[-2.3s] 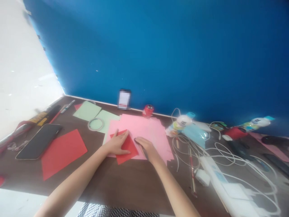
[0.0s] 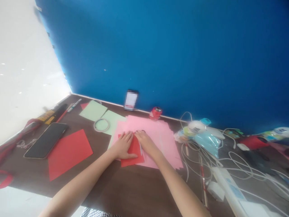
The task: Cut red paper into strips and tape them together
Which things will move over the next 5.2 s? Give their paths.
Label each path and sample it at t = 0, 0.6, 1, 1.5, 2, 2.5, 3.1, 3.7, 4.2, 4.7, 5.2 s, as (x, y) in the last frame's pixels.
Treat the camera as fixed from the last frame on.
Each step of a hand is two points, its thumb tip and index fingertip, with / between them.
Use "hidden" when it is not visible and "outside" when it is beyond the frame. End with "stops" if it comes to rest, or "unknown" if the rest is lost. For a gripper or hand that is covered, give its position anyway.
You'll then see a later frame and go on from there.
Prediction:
red paper sheet with folded edge: (131, 150) (131, 150) (130, 149) (131, 149) (131, 149) (130, 149) (130, 150) (131, 150) (131, 150) (131, 153) (132, 157)
black-handled scissors: (140, 144) (141, 146) (142, 151) (151, 172) (152, 164) (149, 161) (155, 173) (155, 186) (167, 161) (169, 159) (169, 159)
right hand: (139, 137)/(133, 133) (140, 140)/(134, 137) (142, 145)/(135, 141) (146, 161)/(138, 158) (151, 161)/(141, 154) (144, 152)/(137, 149) (150, 163)/(142, 157) (150, 172)/(141, 169) (171, 162)/(159, 151) (141, 152)/(141, 152) (147, 147)/(144, 147)

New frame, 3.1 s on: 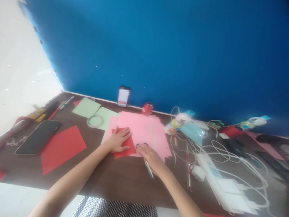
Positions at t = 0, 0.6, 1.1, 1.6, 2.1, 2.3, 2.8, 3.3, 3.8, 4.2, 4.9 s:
red paper sheet with folded edge: (123, 142) (124, 142) (124, 142) (124, 145) (125, 149) (126, 148) (127, 148) (126, 149) stops
black-handled scissors: (146, 160) (145, 171) (157, 150) (159, 148) stops
left hand: (130, 148)/(133, 133) (131, 148)/(133, 132) (137, 152)/(133, 131) (121, 135)/(124, 127) (124, 130)/(123, 131) (123, 128)/(121, 130) (124, 131)/(125, 131) (123, 129)/(123, 134) (125, 132)/(125, 131) (122, 129)/(123, 130) (123, 133)/(125, 127)
right hand: (141, 152)/(134, 148) (141, 160)/(133, 158) (160, 150)/(150, 142) (134, 144)/(134, 144) (139, 139)/(137, 139) (137, 140)/(136, 138) (139, 138)/(138, 137) (139, 139)/(137, 138) (140, 140)/(137, 137) (138, 140)/(138, 136) (140, 139)/(138, 138)

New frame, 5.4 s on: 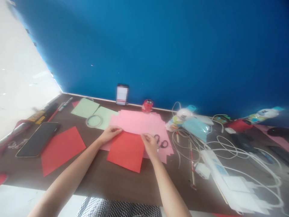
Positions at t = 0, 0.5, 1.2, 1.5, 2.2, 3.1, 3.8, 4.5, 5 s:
red paper sheet with folded edge: (127, 151) (128, 149) (127, 147) (125, 146) (121, 136) (123, 139) stops
left hand: (122, 130)/(124, 132) (119, 125)/(120, 130) (120, 126)/(121, 132) (117, 123)/(119, 126) (129, 145)/(131, 137) (130, 150)/(133, 144) (130, 147)/(133, 145) (131, 147)/(135, 143) (129, 146)/(134, 140)
right hand: (142, 134)/(140, 135) (144, 133)/(141, 132) (143, 133)/(142, 133) (142, 134)/(141, 134) (137, 140)/(135, 139) (136, 139)/(134, 137) (138, 132)/(134, 130) (136, 135)/(133, 133) (134, 150)/(133, 132)

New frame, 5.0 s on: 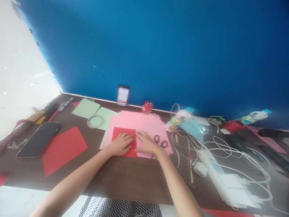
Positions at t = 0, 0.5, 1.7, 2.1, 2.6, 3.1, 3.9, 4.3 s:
black-handled scissors: (159, 145) (158, 148) (156, 142) (142, 145) (140, 137) (142, 142) (136, 133) (140, 144)
left hand: (131, 146)/(135, 141) (132, 148)/(136, 141) (132, 148)/(136, 142) (132, 149)/(135, 143) (133, 148)/(137, 141) (132, 148)/(136, 141) (130, 140)/(130, 129) (129, 140)/(130, 130)
right hand: (135, 150)/(134, 133) (161, 147)/(151, 139) (156, 139)/(152, 137) (145, 146)/(135, 140) (141, 138)/(133, 132) (144, 141)/(136, 135) (137, 133)/(129, 129) (142, 144)/(132, 139)

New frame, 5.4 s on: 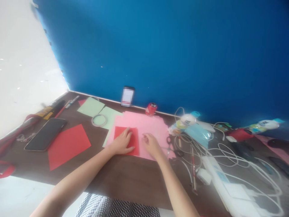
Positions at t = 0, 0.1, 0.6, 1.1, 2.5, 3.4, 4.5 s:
red paper sheet with folded edge: (126, 141) (127, 141) (127, 141) (125, 140) (120, 150) (120, 151) (122, 147)
left hand: (133, 147)/(133, 133) (134, 148)/(131, 131) (133, 147)/(133, 132) (133, 143)/(132, 129) (130, 136)/(132, 139) (131, 137)/(132, 141) (130, 141)/(133, 134)
right hand: (144, 139)/(142, 135) (137, 138)/(138, 132) (136, 142)/(137, 134) (138, 137)/(136, 136) (135, 136)/(134, 136) (135, 137)/(134, 138) (136, 139)/(133, 135)

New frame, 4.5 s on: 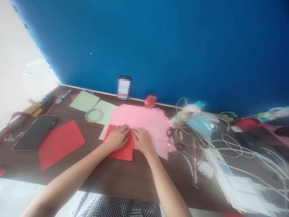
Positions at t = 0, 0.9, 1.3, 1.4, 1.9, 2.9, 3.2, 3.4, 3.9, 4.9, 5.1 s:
red paper sheet with folded edge: (119, 143) (120, 142) (121, 143) (121, 143) (121, 143) (121, 140) (121, 140) (121, 141) (121, 141) (126, 153) (126, 153)

